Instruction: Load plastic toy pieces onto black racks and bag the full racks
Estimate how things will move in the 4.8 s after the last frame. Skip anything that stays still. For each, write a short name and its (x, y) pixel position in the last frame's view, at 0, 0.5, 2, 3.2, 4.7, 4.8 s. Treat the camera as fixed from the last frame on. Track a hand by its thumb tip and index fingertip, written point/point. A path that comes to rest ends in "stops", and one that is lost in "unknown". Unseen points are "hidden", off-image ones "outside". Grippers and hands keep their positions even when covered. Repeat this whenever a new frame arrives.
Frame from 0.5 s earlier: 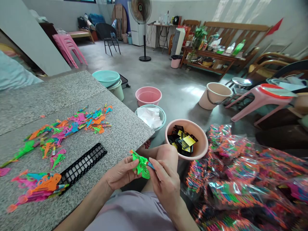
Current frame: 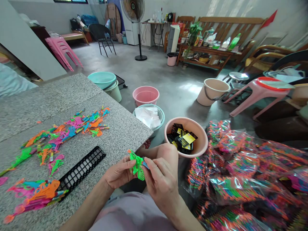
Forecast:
green toy gun with orange tip: (138, 164) (137, 160) (82, 158) (41, 179) (35, 183) (29, 184)
left hand: (137, 161)/(139, 162) (141, 159)/(141, 160) (73, 207)/(74, 191) (50, 201)/(47, 188) (44, 204)/(53, 190) (44, 205)/(55, 190)
right hand: (145, 168)/(142, 160) (146, 165)/(144, 158) (109, 160)/(110, 162) (72, 180)/(64, 182) (73, 175)/(63, 179) (65, 163)/(56, 168)

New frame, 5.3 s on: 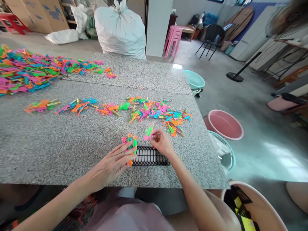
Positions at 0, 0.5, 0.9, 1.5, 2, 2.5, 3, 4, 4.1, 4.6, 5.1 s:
pink and green toy gun: (150, 132) (154, 156) (153, 156) (143, 157) (136, 159) (137, 158) (137, 158) hidden hidden hidden hidden
orange and green toy gun: (172, 130) (172, 130) (172, 130) (172, 130) (172, 130) (169, 135) (146, 147) (140, 143) stops
orange toy gun with green trim: hidden hidden hidden hidden hidden (176, 125) (176, 125) (169, 130) (163, 132) (157, 137) (157, 151)
orange and blue toy gun: hidden hidden hidden hidden hidden (172, 120) (172, 120) (165, 124) (166, 126) (161, 128) (161, 128)
left hand: (128, 163)/(138, 156) (127, 163)/(139, 158) (131, 162)/(141, 155) (131, 164)/(140, 153) (135, 164)/(141, 154) (131, 165)/(140, 156) (130, 166)/(140, 158) (133, 163)/(141, 159) (134, 164)/(142, 160) (133, 169)/(141, 155) (135, 166)/(141, 155)
right hand: (151, 139)/(151, 136) (147, 160)/(146, 156) (140, 163)/(140, 163) (138, 163)/(139, 163) (135, 164)/(135, 161) (178, 138)/(177, 135) (138, 147)/(138, 146) (167, 138)/(170, 139) (164, 139)/(166, 142) (154, 147)/(154, 144) (143, 161)/(149, 160)

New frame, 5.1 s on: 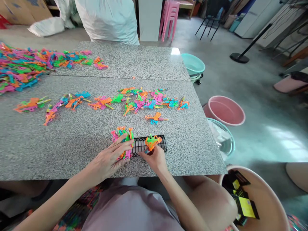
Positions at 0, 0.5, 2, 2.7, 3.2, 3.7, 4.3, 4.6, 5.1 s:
orange toy gun with green trim: (153, 142) (143, 151) (130, 155) hidden hidden hidden hidden hidden hidden
orange and blue toy gun: (155, 118) (155, 118) (157, 132) (217, 199) (246, 228) outside outside outside outside
left hand: (129, 158)/(134, 147) (129, 158)/(136, 148) (128, 160)/(136, 148) (209, 200)/(193, 187) (217, 210)/(205, 203) (197, 222)/(185, 224) (188, 213)/(185, 222) (184, 208)/(183, 217) (185, 214)/(183, 225)
right hand: (139, 153)/(145, 151) (137, 154)/(137, 151) (148, 147)/(146, 146) (196, 192)/(197, 183) (211, 197)/(210, 209) (189, 206)/(186, 216) (201, 220)/(195, 230) (204, 217)/(191, 223) (205, 220)/(192, 225)

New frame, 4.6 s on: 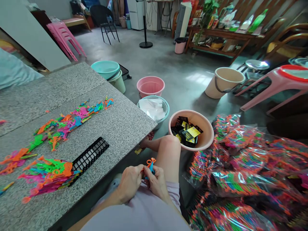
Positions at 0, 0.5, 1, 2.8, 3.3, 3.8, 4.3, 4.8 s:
orange and blue toy gun: (151, 166) (149, 168) (147, 170) hidden hidden (154, 163) (148, 159) (147, 159)
left hand: (141, 171)/(144, 177) (143, 174)/(144, 182) (145, 177)/(144, 184) unknown

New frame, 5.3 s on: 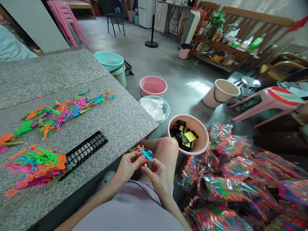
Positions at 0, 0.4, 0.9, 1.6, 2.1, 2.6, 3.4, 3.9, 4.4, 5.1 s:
orange and blue toy gun: (144, 155) (139, 156) (138, 170) (140, 180) (142, 180) (144, 176) (144, 182) (142, 185) (140, 167) (137, 147)
left hand: (147, 157)/(146, 159) (143, 156)/(144, 157) (139, 170)/(138, 179) (137, 183)/(132, 193) (135, 183)/(139, 186) (137, 186)/(143, 185) (142, 188)/(146, 189) (151, 177)/(147, 186) (145, 159)/(145, 164) (143, 158)/(140, 144)
right hand: (141, 167)/(145, 167) (139, 167)/(142, 162) (137, 173)/(140, 174) (141, 188)/(139, 186) (140, 187)/(139, 192) (137, 182)/(139, 189) (141, 180)/(141, 187) (143, 179)/(142, 186) (147, 197)/(148, 196) (136, 149)/(140, 159)

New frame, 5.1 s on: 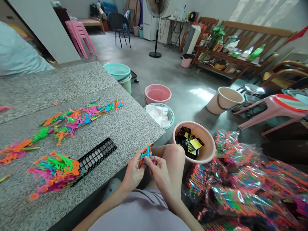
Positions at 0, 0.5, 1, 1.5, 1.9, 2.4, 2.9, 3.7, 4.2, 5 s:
orange and blue toy gun: (146, 155) (143, 155) (146, 156) (146, 156) (146, 157) (153, 162) (154, 160) (159, 163) (157, 160) (128, 158)
left hand: (152, 166)/(148, 152) (149, 156)/(146, 156) (152, 157)/(150, 156) (153, 159)/(151, 157) (149, 155)/(149, 155) (147, 160)/(143, 148) (148, 162)/(154, 152) (151, 165)/(160, 157) (150, 164)/(160, 157) (136, 155)/(132, 150)
right hand: (146, 156)/(149, 167) (157, 162)/(154, 154) (157, 161)/(154, 157) (156, 162)/(150, 158) (157, 158)/(153, 153) (162, 158)/(157, 161) (159, 159)/(157, 156) (166, 158)/(161, 155) (164, 153)/(160, 152) (135, 163)/(136, 163)

